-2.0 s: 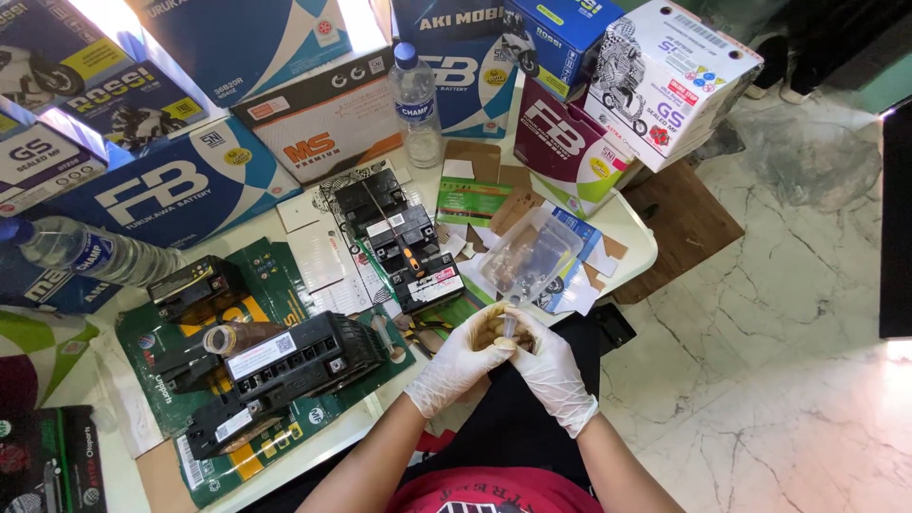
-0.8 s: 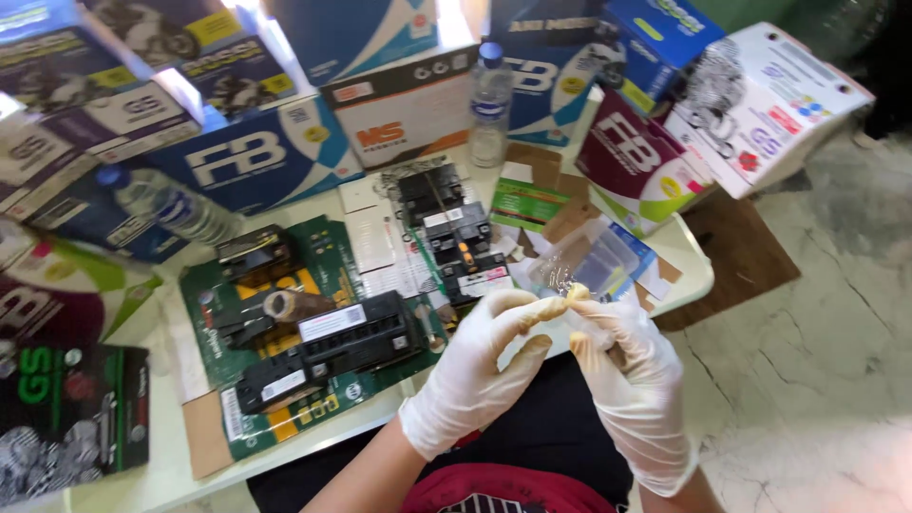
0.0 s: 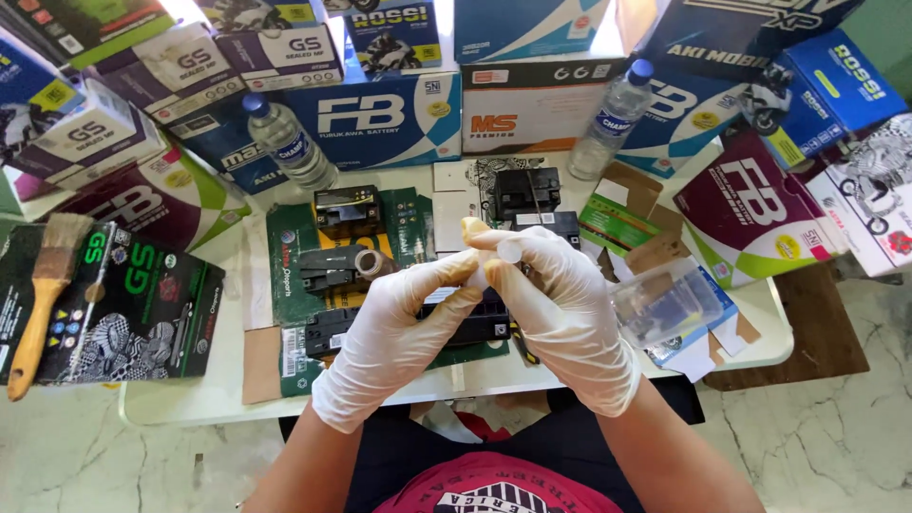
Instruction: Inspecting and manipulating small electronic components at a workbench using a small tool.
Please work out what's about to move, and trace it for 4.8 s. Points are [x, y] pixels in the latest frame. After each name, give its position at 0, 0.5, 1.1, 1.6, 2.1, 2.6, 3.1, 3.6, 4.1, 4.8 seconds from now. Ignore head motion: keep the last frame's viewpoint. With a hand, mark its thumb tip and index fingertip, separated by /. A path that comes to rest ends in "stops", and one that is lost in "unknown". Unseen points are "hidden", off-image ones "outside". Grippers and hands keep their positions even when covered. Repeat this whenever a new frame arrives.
clear plastic syringe: [496, 264] [480, 264] [451, 274] stops
left hand: [481, 292]/[491, 266] [470, 293]/[480, 265] [453, 302]/[457, 276] [452, 308]/[459, 278] [452, 309]/[456, 275] [453, 309]/[456, 273] [453, 311]/[456, 273] [453, 312]/[454, 274] [454, 313]/[455, 275] [453, 303]/[458, 277]
right hand: [494, 265]/[480, 247] [476, 266]/[461, 252] [442, 273]/[427, 250] [439, 285]/[420, 258] [436, 285]/[417, 257] [436, 284]/[419, 254] [436, 286]/[419, 252] [438, 285]/[419, 254] [439, 284]/[421, 250] [437, 279]/[425, 258]

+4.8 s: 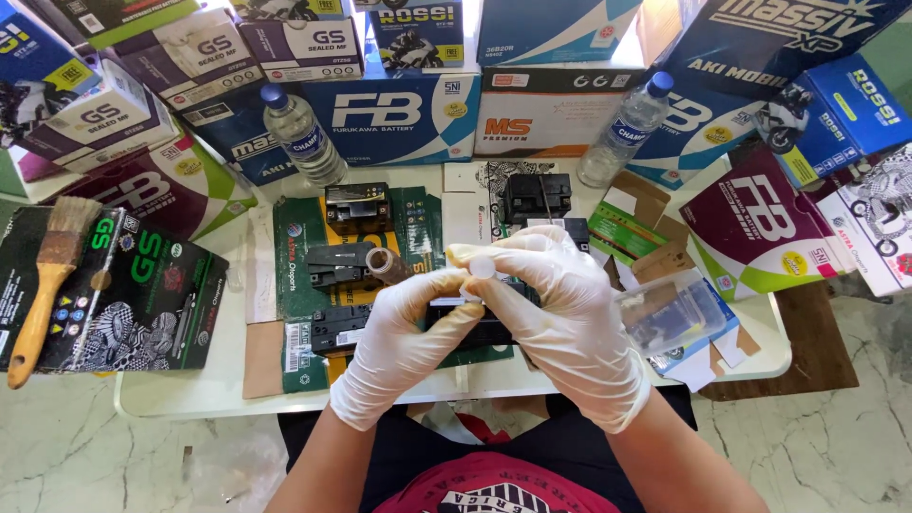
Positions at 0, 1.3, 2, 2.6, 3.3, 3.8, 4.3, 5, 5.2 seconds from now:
left hand: [479, 304]/[484, 277] [484, 297]/[500, 278] [482, 299]/[500, 274] [482, 300]/[502, 277] [481, 301]/[501, 274] [482, 303]/[496, 288] stops
right hand: [474, 279]/[460, 257] [482, 284]/[475, 270] [482, 282]/[477, 268] [481, 282]/[476, 267] [482, 284]/[478, 263] [482, 284]/[478, 264] [483, 283]/[480, 258] stops

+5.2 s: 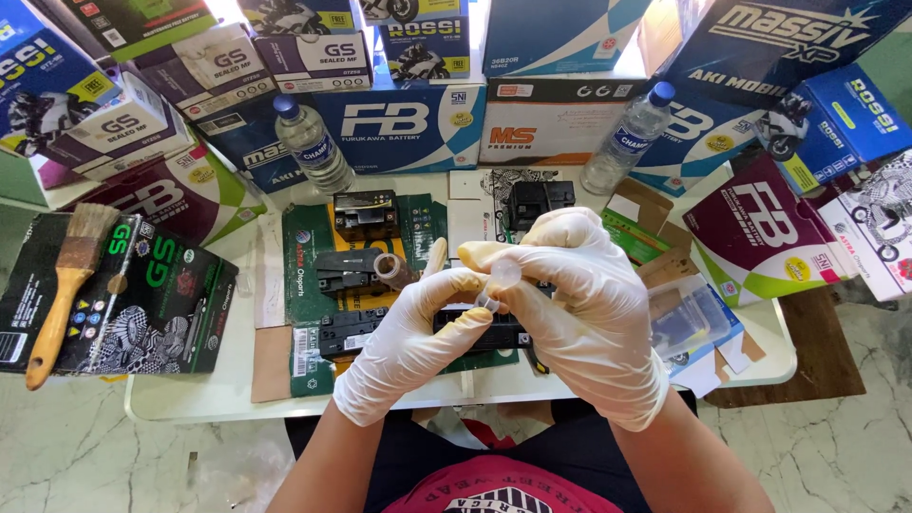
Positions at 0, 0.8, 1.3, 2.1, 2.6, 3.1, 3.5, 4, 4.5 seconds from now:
clear plastic syringe: [499, 284] [497, 281] [495, 283] [496, 281] [497, 282] [494, 375] [701, 407] [676, 390] [660, 380]
left hand: [492, 308]/[504, 297] [489, 310]/[499, 296] [488, 311]/[499, 292] [489, 307]/[499, 294] [490, 306]/[493, 298] [539, 342]/[542, 339] [699, 392]/[720, 371] [650, 379]/[678, 337] [655, 413]/[658, 338]
right hand: [494, 278]/[489, 256] [493, 278]/[488, 250] [492, 279]/[493, 253] [492, 280]/[486, 240] [494, 279]/[481, 258] [636, 442]/[615, 314] [689, 491]/[692, 352] [653, 418]/[684, 353] [628, 395]/[660, 346]

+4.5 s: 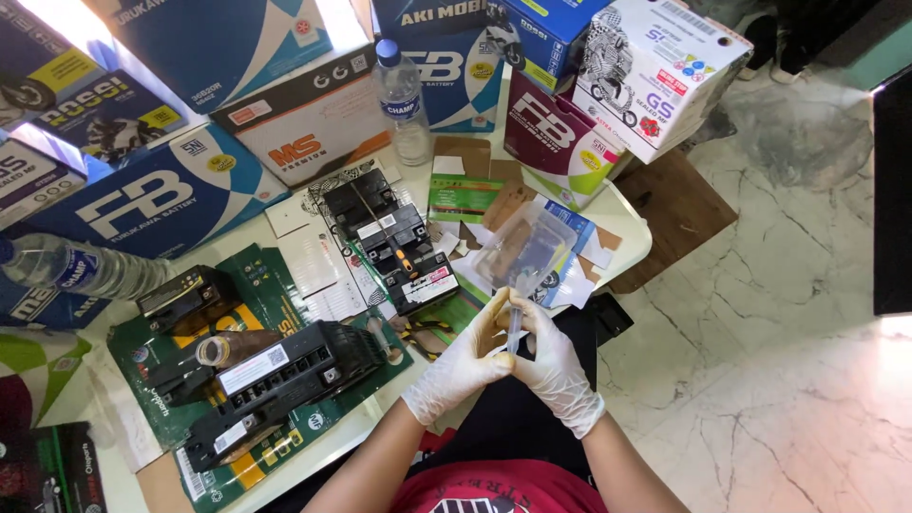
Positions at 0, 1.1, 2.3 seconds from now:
left hand: [515, 363]/[504, 286] [523, 363]/[509, 306] [521, 352]/[509, 303]

